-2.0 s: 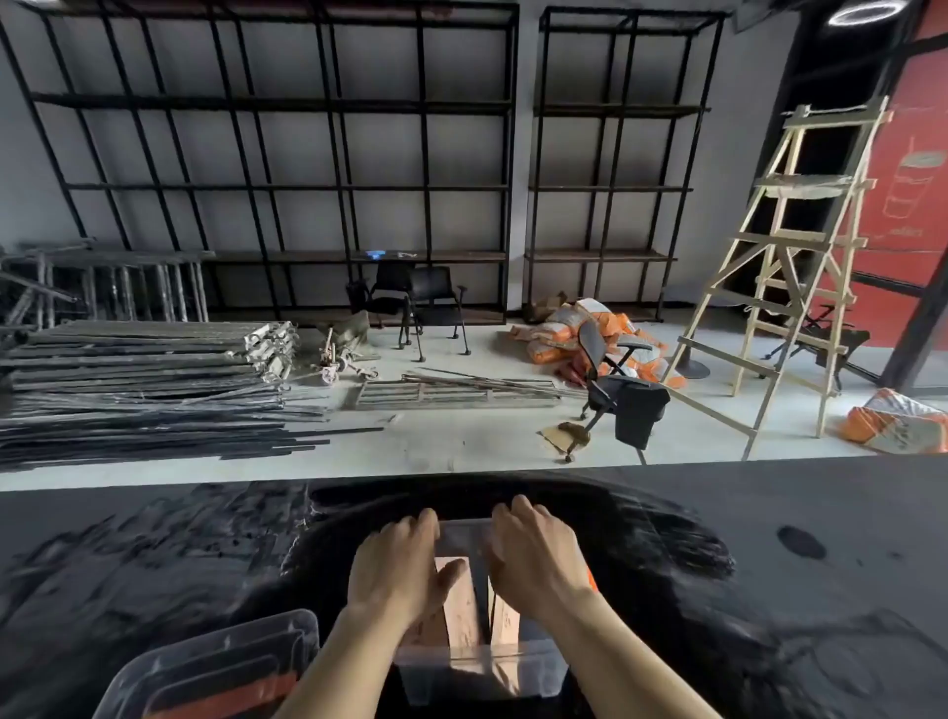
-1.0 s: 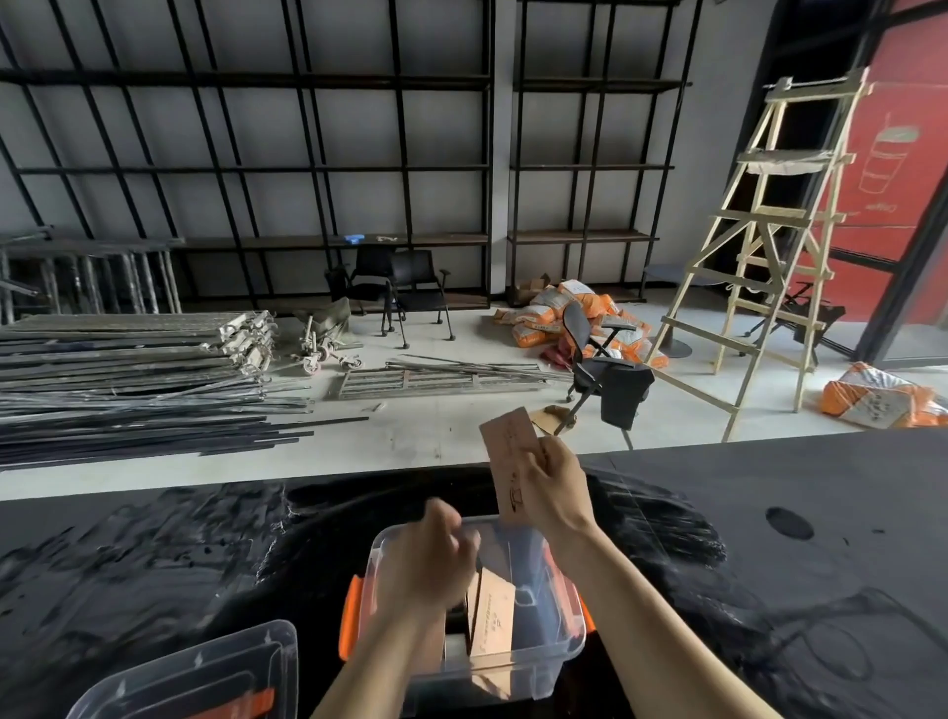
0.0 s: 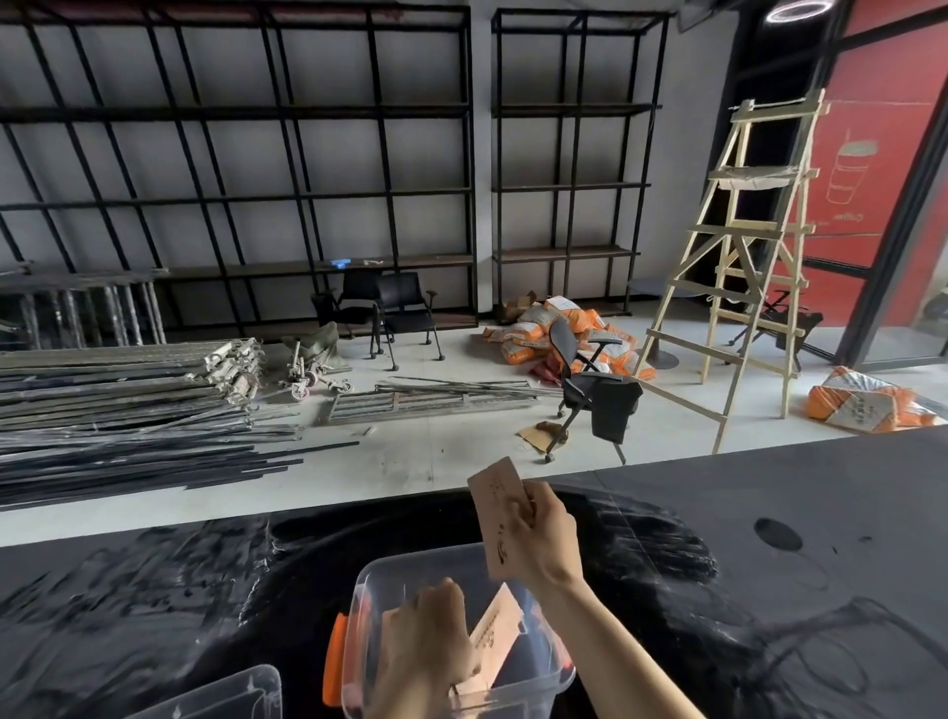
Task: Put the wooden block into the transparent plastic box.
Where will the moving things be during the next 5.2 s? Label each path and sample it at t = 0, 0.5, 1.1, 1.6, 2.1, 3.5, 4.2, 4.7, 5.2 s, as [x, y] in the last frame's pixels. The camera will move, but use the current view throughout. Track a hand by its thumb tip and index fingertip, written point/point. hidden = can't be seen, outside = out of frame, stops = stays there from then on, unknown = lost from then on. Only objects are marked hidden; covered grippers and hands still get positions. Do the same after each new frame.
stack of thin wooden blocks: [501, 514] [502, 521] [509, 533] [470, 515] [474, 533] [461, 541] [436, 510] [430, 502] [432, 521]
left hand: [460, 638]/[450, 613] [475, 543]/[489, 544] [466, 538]/[458, 533] [414, 534]/[405, 524] [400, 572]/[408, 586] [439, 574]/[416, 538] [431, 504]/[432, 487] [385, 465]/[400, 474] [382, 497]/[400, 491]
right hand: [515, 504]/[508, 502] [514, 498]/[515, 510] [520, 517]/[518, 527] [474, 505]/[461, 511] [469, 522]/[499, 506] [470, 542]/[458, 548] [453, 518]/[436, 491] [452, 496]/[450, 487] [465, 476]/[450, 506]

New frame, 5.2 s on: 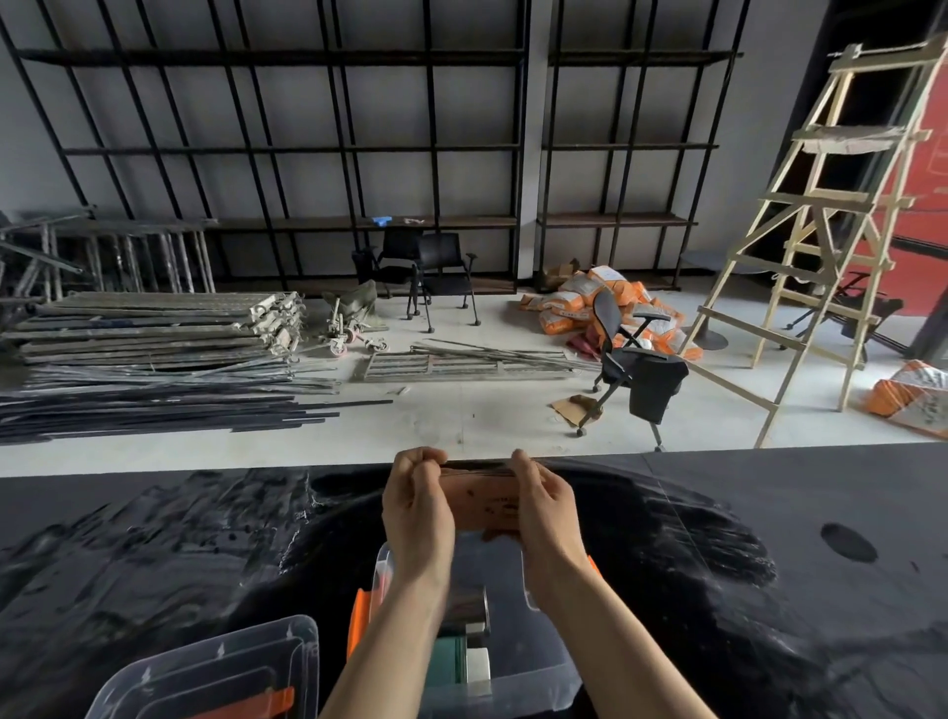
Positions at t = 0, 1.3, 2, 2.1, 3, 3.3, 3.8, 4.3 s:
transparent plastic box with orange latches: [478, 630] [478, 630] [477, 623] [468, 619] [472, 612] stops
stack of thin wooden blocks: [480, 500] [484, 498] [483, 571] [497, 591] [522, 629] [527, 631] [533, 636] [530, 639]
left hand: [427, 467]/[446, 463] [479, 495]/[460, 483] [484, 539]/[464, 536] [502, 562]/[483, 554] [522, 623]/[492, 591] [509, 634]/[496, 610] [511, 638]/[535, 605] [535, 664]/[541, 609]
right hand: [515, 453]/[498, 483] [537, 480]/[504, 502] [549, 535]/[540, 521] [545, 539]/[538, 528] [582, 626]/[607, 568] stops

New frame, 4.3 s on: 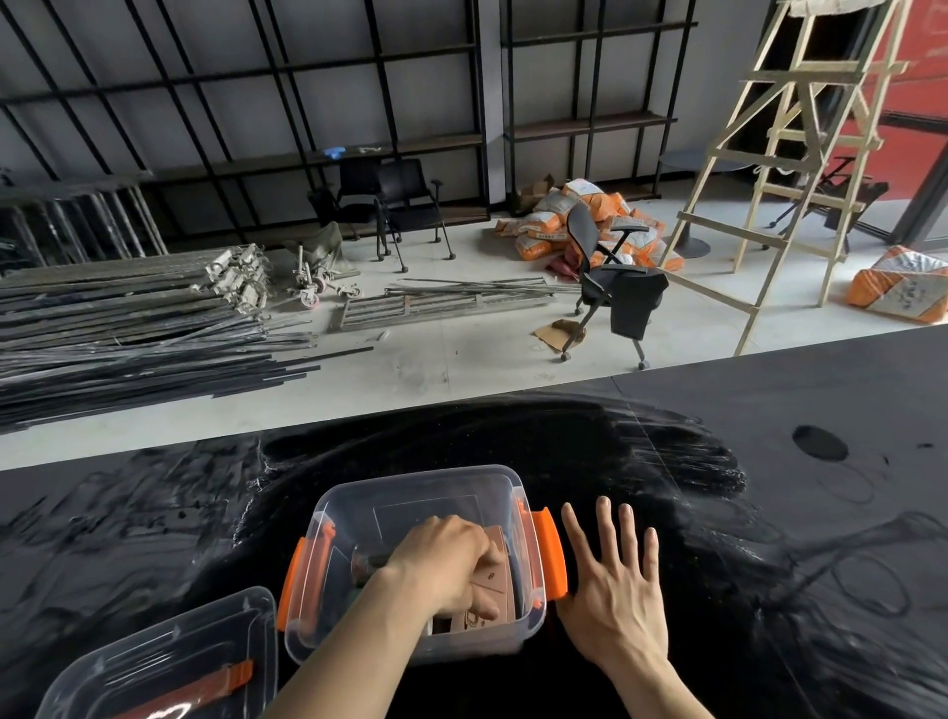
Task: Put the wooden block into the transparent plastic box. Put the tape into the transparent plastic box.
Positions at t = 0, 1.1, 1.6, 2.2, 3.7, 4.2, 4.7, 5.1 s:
transparent plastic box with orange latches: [419, 565] [419, 565] [419, 565] [419, 565] [414, 580] stops
transparent lid with orange handle: [166, 669] [166, 669] [166, 669] [166, 669] [166, 669] [166, 669] [184, 706] [187, 704]
stack of thin wooden blocks: [487, 586] [486, 596] [487, 579] [461, 598] stops
left hand: [496, 608]/[502, 551] [450, 578]/[498, 547] [450, 565]/[482, 527] [386, 553]/[423, 544] [321, 527]/[316, 476] [316, 524]/[309, 476] [7, 665]/[8, 649] outside
right hand: [546, 563]/[573, 501] [546, 564]/[574, 501] [546, 565]/[575, 503] [448, 524]/[431, 522] [386, 562]/[391, 585] [390, 536]/[393, 557] [128, 632]/[173, 606] [158, 671]/[235, 622]

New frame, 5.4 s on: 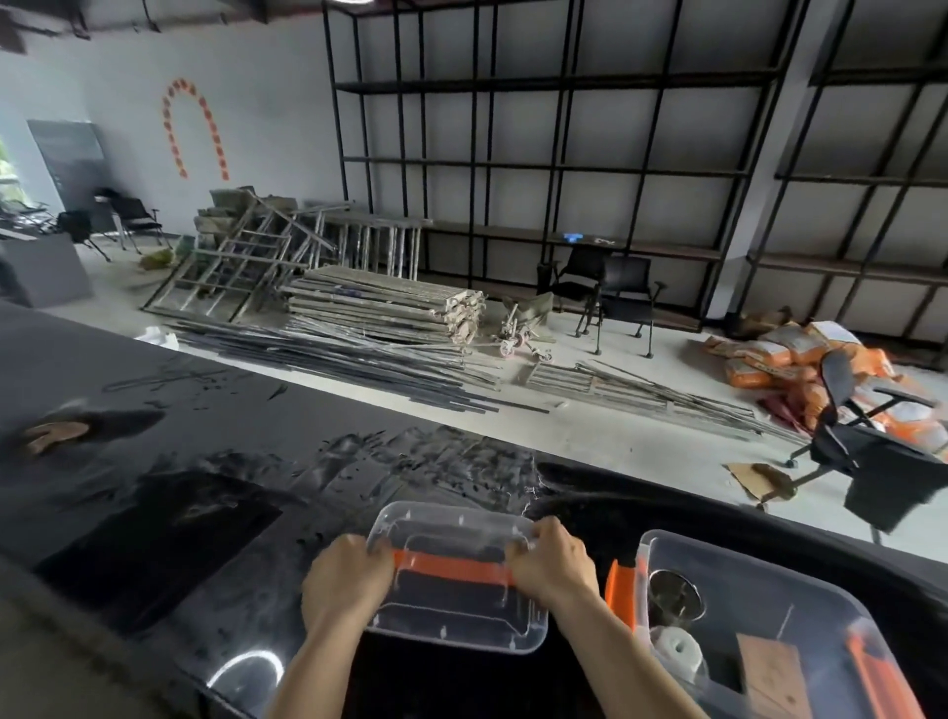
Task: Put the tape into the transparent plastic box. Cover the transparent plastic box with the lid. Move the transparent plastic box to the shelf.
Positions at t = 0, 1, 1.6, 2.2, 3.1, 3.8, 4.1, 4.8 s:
transparent plastic box with orange latches: [755, 637] [755, 637] [755, 637] [755, 637] [761, 678] [764, 679] [839, 683] hidden
transparent lid with orange handle: [455, 575] [736, 495] [739, 518] [743, 626] [735, 624] [739, 627] [808, 629] outside
stack of thin wooden blocks: [773, 678] [773, 678] [773, 678] [773, 678] [803, 714] [804, 713] outside hidden
green tape roll with white top: [677, 660] [677, 660] [677, 660] [677, 660] [685, 672] [682, 671] [748, 669] outside
shiny metal cup: [673, 600] [673, 600] [673, 600] [673, 600] [681, 611] [685, 597] [751, 603] outside
left hand: [378, 528]/[378, 579] [645, 461]/[664, 465] [659, 491]/[649, 453] [684, 557]/[655, 517] [670, 554]/[645, 583] [680, 559]/[646, 529] [747, 574]/[708, 539] outside
right hand: [512, 540]/[530, 535] [895, 505]/[878, 493] [862, 521]/[877, 506] [844, 601]/[874, 599] [839, 604]/[880, 659] [856, 613]/[869, 615] outside unknown

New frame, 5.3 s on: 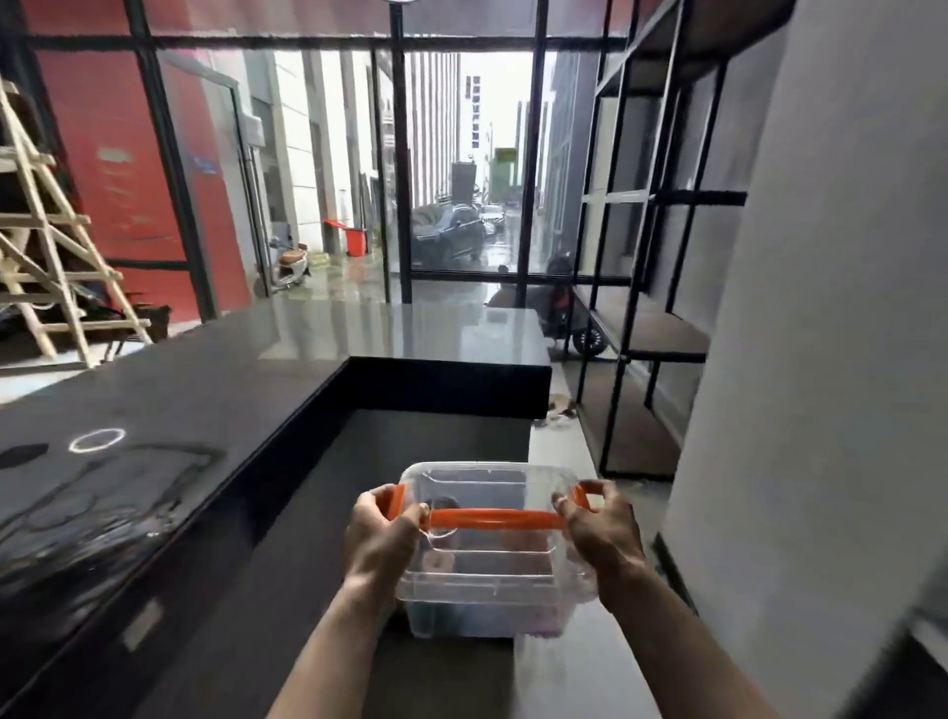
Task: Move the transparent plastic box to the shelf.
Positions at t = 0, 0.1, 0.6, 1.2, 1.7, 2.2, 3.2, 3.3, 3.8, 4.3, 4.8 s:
transparent plastic box with orange latches: [490, 563] [554, 588] [667, 563] [628, 432] [629, 384] [619, 332] [566, 294] [565, 290] [590, 284] [636, 298] [631, 314]
transparent lid with orange handle: [492, 523] [550, 547] [661, 533] [628, 416] [631, 372] [617, 329] [565, 293] [565, 290] [592, 281] [638, 294] [634, 314]
stack of thin wooden blocks: [533, 574] [588, 602] [693, 592] [653, 458] [647, 406] [629, 352] [572, 309] [571, 305] [597, 296] [638, 307] [632, 326]
green tape roll with white top: [436, 586] [502, 607] [616, 579] [598, 444] [604, 393] [601, 342] [555, 300] [555, 297] [581, 287] [631, 305] [627, 323]
shiny metal cup: [440, 520] [503, 544] [621, 526] [600, 408] [608, 365] [602, 321] [555, 288] [555, 285] [584, 277] [638, 294] [636, 314]
left hand: [424, 502]/[403, 490] [482, 526]/[462, 512] [603, 506]/[579, 495] [593, 400]/[577, 396] [604, 361]/[591, 358] [597, 319]/[585, 317] [556, 287]/[546, 284] [557, 283]/[547, 281] [586, 276]/[580, 273] [637, 287]/[639, 285] [632, 311]/[639, 306]
right hand: [552, 493]/[575, 484] [609, 515]/[628, 507] [723, 514]/[738, 510] [672, 406]/[683, 404] [663, 364]/[673, 363] [639, 320]/[644, 321] [577, 290]/[582, 290] [577, 286]/[581, 286] [606, 280]/[611, 281] [648, 294]/[658, 297] [643, 313]/[651, 318]

